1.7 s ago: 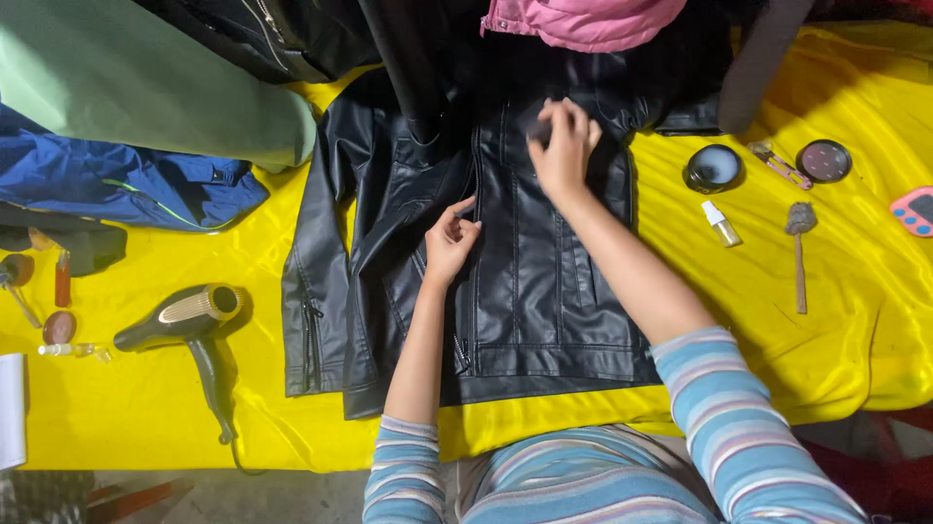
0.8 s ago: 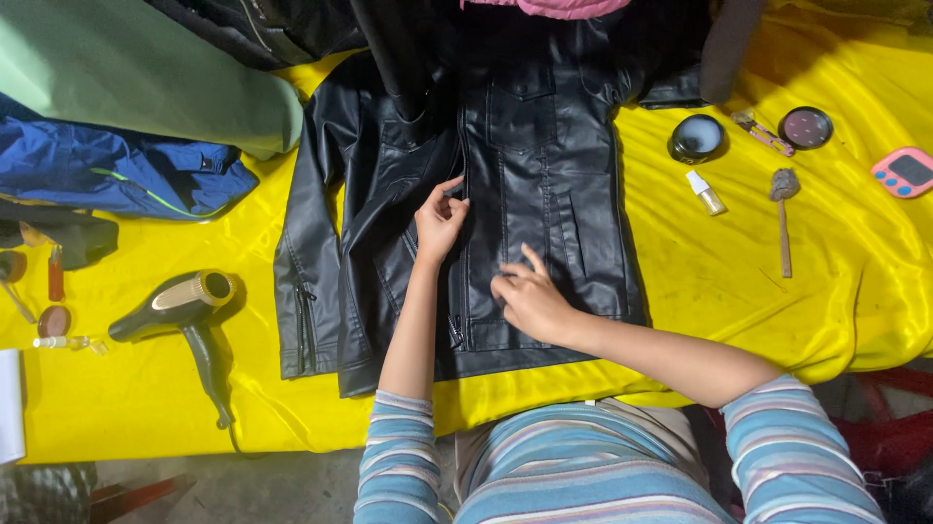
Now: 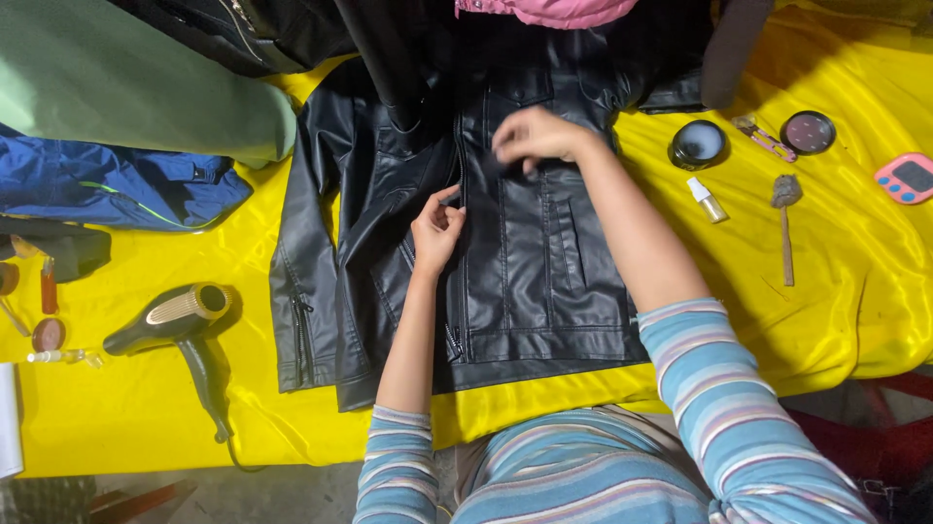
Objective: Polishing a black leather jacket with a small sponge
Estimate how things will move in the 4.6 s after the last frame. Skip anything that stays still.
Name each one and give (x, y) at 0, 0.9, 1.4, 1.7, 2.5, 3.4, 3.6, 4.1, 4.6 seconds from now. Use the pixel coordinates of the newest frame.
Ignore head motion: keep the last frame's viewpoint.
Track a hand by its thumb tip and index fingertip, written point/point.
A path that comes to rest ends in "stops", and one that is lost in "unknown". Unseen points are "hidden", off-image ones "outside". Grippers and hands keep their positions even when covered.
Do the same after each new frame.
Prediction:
small black sponge: (512, 160) (503, 290) (529, 223) (527, 140) (530, 289) (541, 155) (497, 185) (543, 302) (540, 303)
right hand: (498, 160)/(492, 145) (514, 302)/(496, 282) (528, 244)/(511, 233) (520, 161)/(516, 143) (535, 303)/(527, 282) (532, 160)/(541, 139) (493, 191)/(495, 174) (549, 318)/(537, 302) (556, 309)/(537, 304)

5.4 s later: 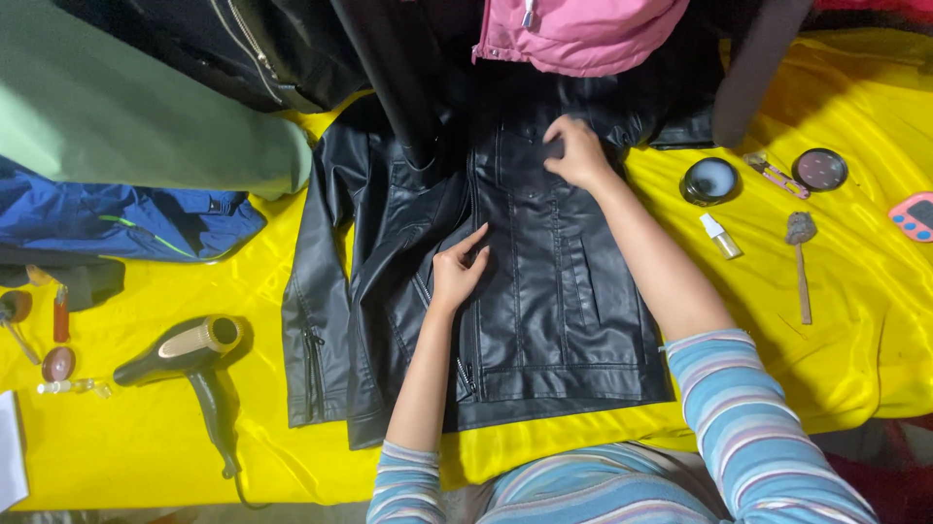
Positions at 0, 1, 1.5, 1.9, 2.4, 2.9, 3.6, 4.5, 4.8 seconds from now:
small black sponge: (554, 148) (556, 392) (642, 233) (533, 284) (540, 283) (550, 278) (516, 215) (390, 119) (455, 82)
black leather jacket: (481, 250) (481, 250) (500, 264) (495, 252) (491, 256) (489, 253) (504, 272) (483, 273) (506, 265)
left hand: (483, 253)/(485, 226) (484, 248)/(486, 224) (584, 292)/(547, 244) (615, 387)/(591, 325) (455, 351)/(414, 326) (434, 343)/(416, 317) (507, 390)/(492, 338) (474, 421)/(465, 356) (559, 387)/(554, 323)
right hand: (542, 162)/(543, 135) (569, 402)/(546, 398) (637, 244)/(657, 213) (522, 298)/(520, 264) (541, 302)/(541, 259) (548, 299)/(549, 252) (520, 198)/(513, 203) (367, 129)/(394, 118) (439, 85)/(446, 73)

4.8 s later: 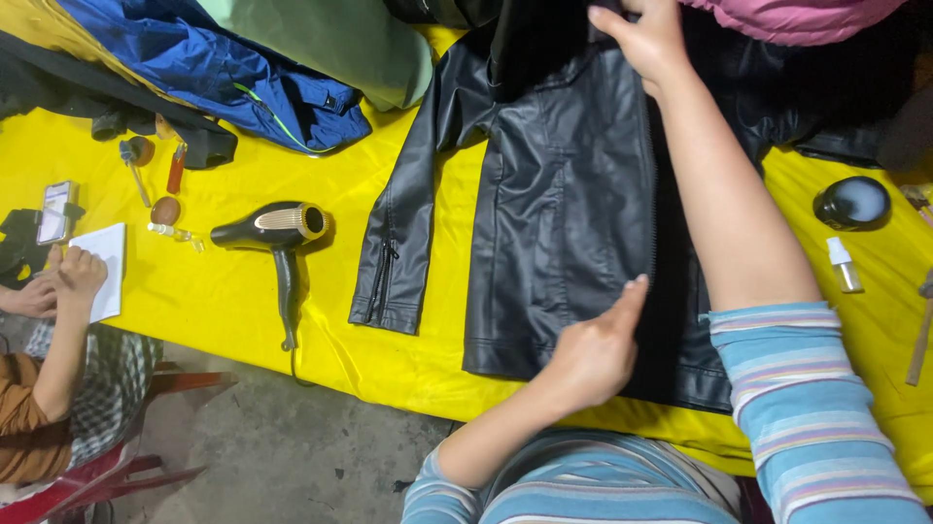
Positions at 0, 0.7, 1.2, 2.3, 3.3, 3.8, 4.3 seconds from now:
small black sponge: (608, 12) (633, 161) (635, 264) (624, 205) (633, 174) (594, 173) (587, 178)
black leather jacket: (605, 211) (618, 198) stops
left hand: (624, 342)/(640, 278) (699, 398)/(704, 356) (562, 155)/(525, 153) (570, 186)/(544, 144) (593, 198)/(582, 154) (557, 167)/(523, 141) (544, 159)/(536, 142)
right hand: (590, 11)/outside (622, 174)/(639, 137) (627, 275)/(628, 238) (605, 217)/(625, 199) (618, 186)/(635, 151) (583, 188)/(592, 157) (576, 180)/(591, 159)

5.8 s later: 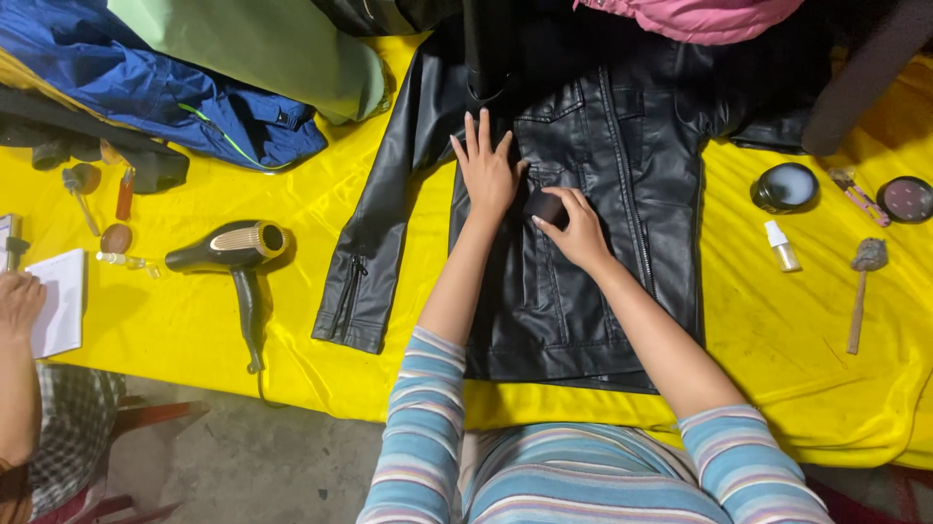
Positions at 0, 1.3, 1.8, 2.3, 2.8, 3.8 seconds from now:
small black sponge: (545, 208) hidden (573, 316) (567, 175) (571, 197) (577, 237)
right hand: (537, 219)/(543, 187) (568, 309)/(555, 266) (586, 337)/(554, 319) (559, 199)/(556, 171) (557, 229)/(549, 211) (576, 257)/(570, 237)

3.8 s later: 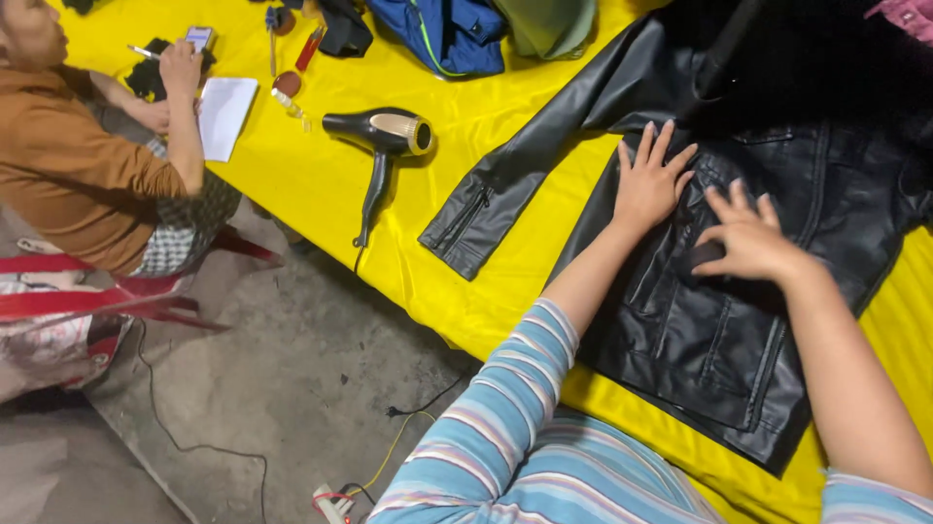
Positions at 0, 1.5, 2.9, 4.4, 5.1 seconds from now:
small black sponge: (706, 258) (676, 297) (659, 361) hidden (749, 167)
right hand: (696, 277)/(697, 256) (672, 315)/(662, 293) (664, 378)/(650, 347) (669, 366)/(673, 320) (724, 180)/(756, 155)

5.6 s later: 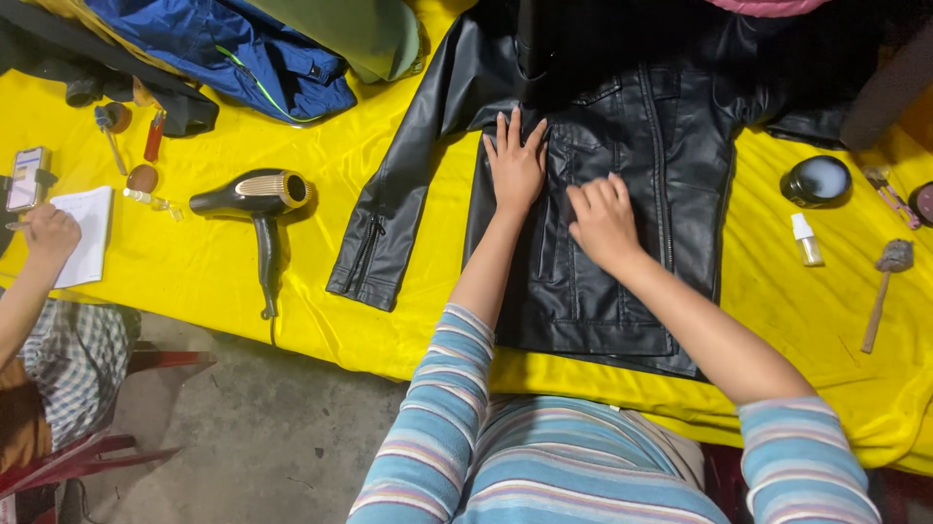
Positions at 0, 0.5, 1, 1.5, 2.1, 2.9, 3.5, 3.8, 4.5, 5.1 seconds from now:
small black sponge: (583, 212) (573, 308) (582, 231) (584, 131) (589, 204) (596, 324) (549, 353) (535, 353) (498, 365) (488, 365)
black leather jacket: (595, 182) (595, 182) (595, 182) (595, 182) (595, 182) (595, 182) (592, 187) (589, 186) (576, 175) (576, 172)
left hand: (545, 143)/(545, 121) (544, 142)/(545, 120) (545, 144)/(545, 120) (543, 144)/(544, 122) (544, 143)/(543, 121) (535, 146)/(537, 123) (482, 152)/(457, 150) (464, 133)/(448, 130) (452, 127)/(440, 114) (567, 194)/(578, 148)
right hand: (576, 223)/(569, 188) (582, 327)/(564, 284) (583, 246)/(569, 220) (581, 150)/(590, 117) (575, 286)/(565, 258) (598, 351)/(599, 309) (544, 376)/(551, 345) (532, 375)/(538, 344) (496, 384)/(496, 350) (483, 385)/(487, 349)

